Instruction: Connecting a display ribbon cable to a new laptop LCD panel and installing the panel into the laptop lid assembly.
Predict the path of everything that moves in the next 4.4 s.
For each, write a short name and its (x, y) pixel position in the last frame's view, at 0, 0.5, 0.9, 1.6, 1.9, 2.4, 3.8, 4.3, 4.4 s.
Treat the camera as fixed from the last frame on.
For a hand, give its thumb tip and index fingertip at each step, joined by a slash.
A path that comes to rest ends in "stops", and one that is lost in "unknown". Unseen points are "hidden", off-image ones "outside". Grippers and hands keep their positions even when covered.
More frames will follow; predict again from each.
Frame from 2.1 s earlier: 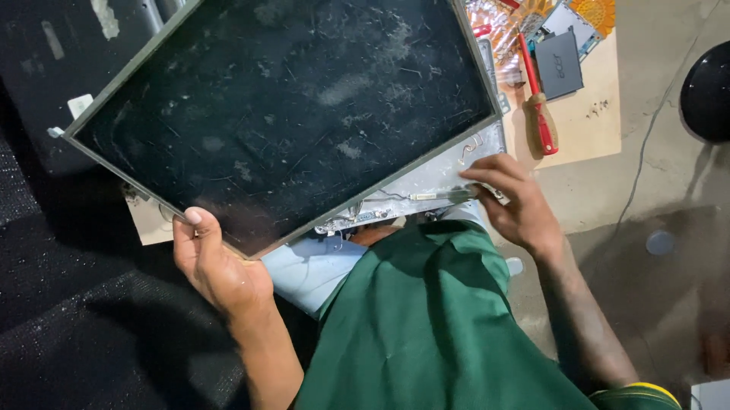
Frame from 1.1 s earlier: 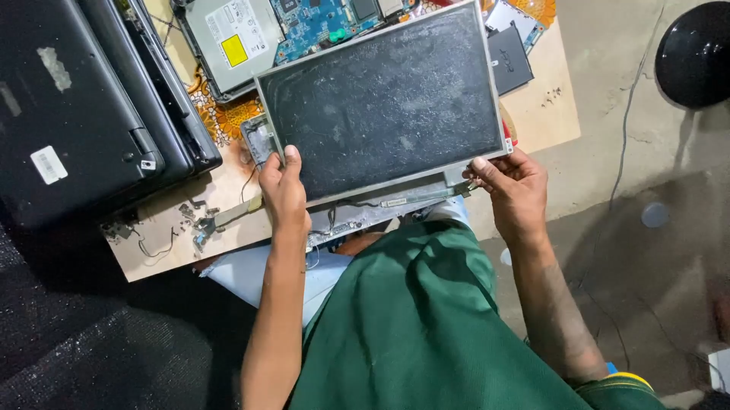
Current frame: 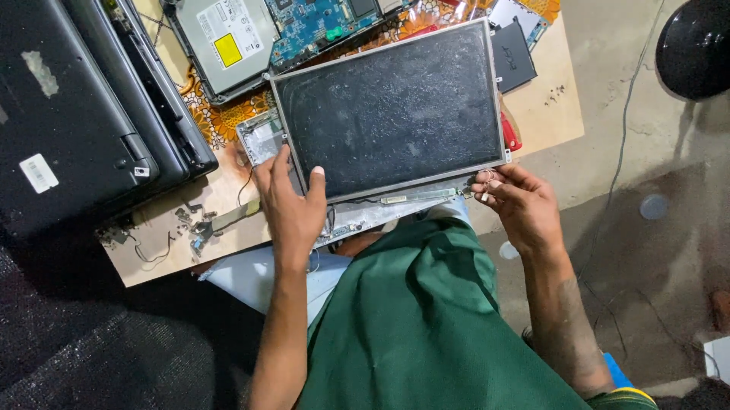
left hand: (318, 172)/(291, 149) (429, 204)/(439, 198) (432, 196)/(437, 198) (432, 204)/(437, 195) (431, 204)/(439, 193) (432, 202)/(440, 192) (441, 203)/(460, 185) (455, 200)/(455, 193) (450, 203)/(454, 193)
right hand: (492, 184)/(492, 166) (482, 191)/(490, 174) (483, 192)/(487, 180) (468, 195)/(466, 192) (468, 195)/(466, 193) (472, 188)/(471, 196) (482, 180)/(472, 177) (503, 125)/(501, 114) (501, 113)/(502, 93)

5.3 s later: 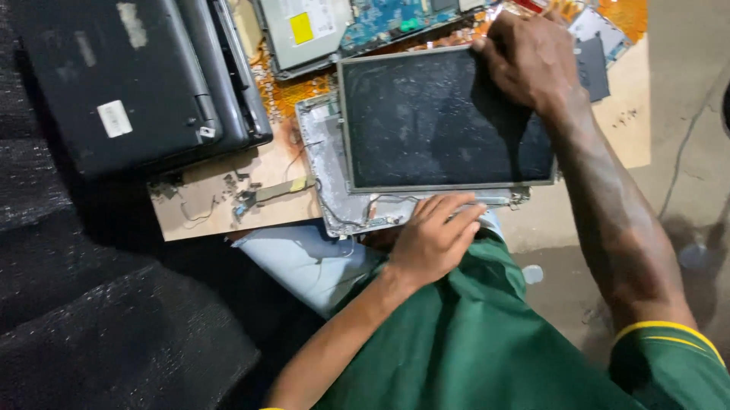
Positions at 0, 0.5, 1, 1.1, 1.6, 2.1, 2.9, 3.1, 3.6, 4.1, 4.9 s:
laptop LCD panel: (445, 120) (454, 112) (449, 105) (449, 103) (434, 121) (430, 145) (427, 155) stops
display ribbon cable with inverter board: (372, 208) (372, 208) (371, 211) (365, 228) (381, 303) (367, 290) (379, 263) (314, 263) hidden hidden hidden
left hand: (469, 224)/(477, 205) (304, 221)/(307, 178) (303, 213)/(316, 193) (297, 228)/(308, 210) (300, 326)/(313, 315) (299, 318)/(308, 314) (329, 269)/(322, 272) (324, 263)/(321, 253) (325, 251)/(316, 233) (328, 233)/(321, 227) (330, 230)/(328, 224)
right hand: (480, 38)/(495, 45) (487, 24)/(500, 26) (496, 11)/(508, 14) (499, 7)/(508, 10) (473, 28)/(489, 38) (452, 60)/(475, 69) (441, 77)/(465, 85) (442, 77)/(462, 80) (443, 73)/(462, 79) stops

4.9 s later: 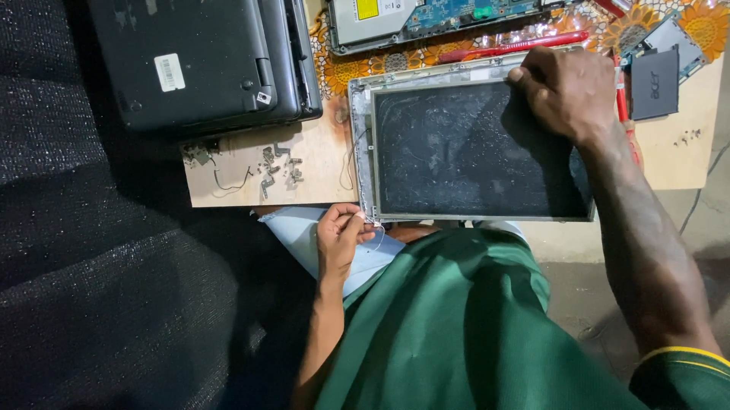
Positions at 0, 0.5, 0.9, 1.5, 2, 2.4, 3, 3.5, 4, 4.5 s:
laptop LCD panel: (481, 150) (478, 152) (485, 143) (486, 149) (486, 148) (484, 147) (481, 147) (497, 132) (503, 128) (499, 132)
right hand: (515, 69)/(530, 77) (508, 72)/(525, 81) (527, 60)/(539, 66) (522, 64)/(537, 77) (524, 65)/(541, 76) (521, 63)/(537, 75) (513, 62)/(531, 71) (555, 45)/(565, 34) (565, 40)/(577, 38) (556, 45)/(569, 47)

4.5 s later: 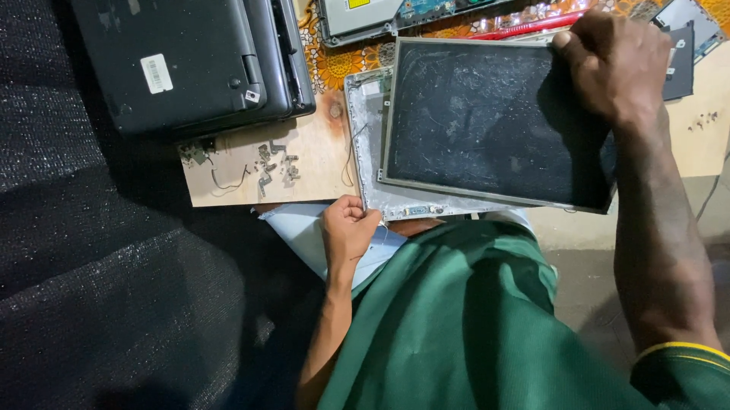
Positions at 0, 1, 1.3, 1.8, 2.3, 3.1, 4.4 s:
laptop LCD panel: (502, 123) (499, 127) (498, 128) (497, 128) (497, 128) (498, 126) (479, 140)
left hand: (372, 213)/(368, 212) (366, 220)/(375, 208) (367, 216)/(372, 213) (369, 211)/(370, 211) (374, 226)/(382, 207) (386, 215)/(387, 194) (364, 224)/(359, 198)
right hand: (562, 30)/(577, 31) (556, 32)/(570, 29) (553, 34)/(565, 31) (549, 36)/(558, 43) (547, 37)/(557, 37) (546, 37)/(557, 44) (510, 54)/(526, 62)

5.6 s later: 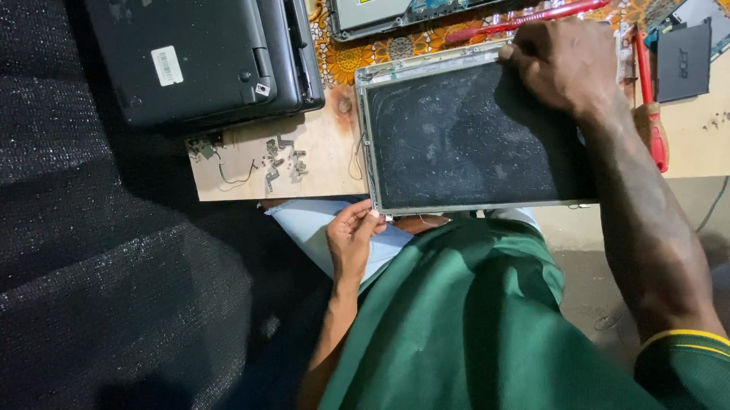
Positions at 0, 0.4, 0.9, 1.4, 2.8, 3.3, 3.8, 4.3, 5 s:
right hand: (506, 47)/(527, 54) (511, 42)/(529, 51) (510, 41)/(528, 52) (511, 40)/(532, 54) (517, 37)/(530, 36) (519, 33)/(529, 27) (518, 35)/(527, 30) (520, 43)/(524, 30) (513, 53)/(525, 42)

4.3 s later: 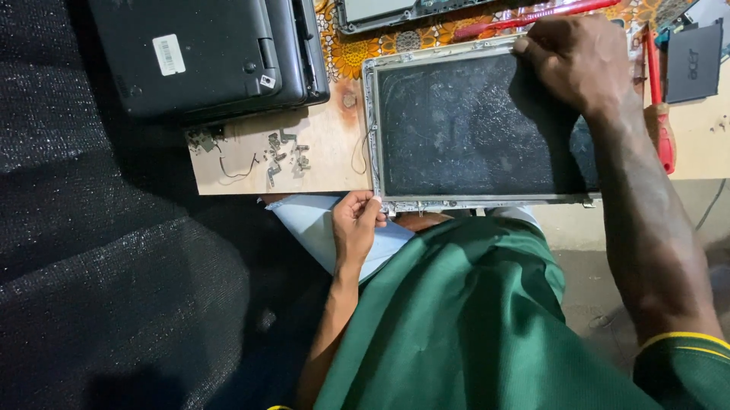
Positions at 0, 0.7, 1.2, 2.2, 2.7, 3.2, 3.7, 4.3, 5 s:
left hand: (376, 202)/(378, 197) (377, 202)/(379, 198) (377, 203)/(379, 199) (369, 174)/(359, 159) (384, 153)/(371, 139) (385, 150)/(374, 140) (383, 151)/(374, 141) (381, 153)/(371, 142) (382, 148)/(379, 144)
right hand: (524, 41)/(529, 28) (518, 51)/(529, 40) (512, 55)/(523, 49) (478, 90)/(485, 56) (567, 109)/(623, 74) (548, 123)/(616, 81) (557, 127)/(618, 89) (555, 121)/(604, 89) (561, 117)/(606, 109)

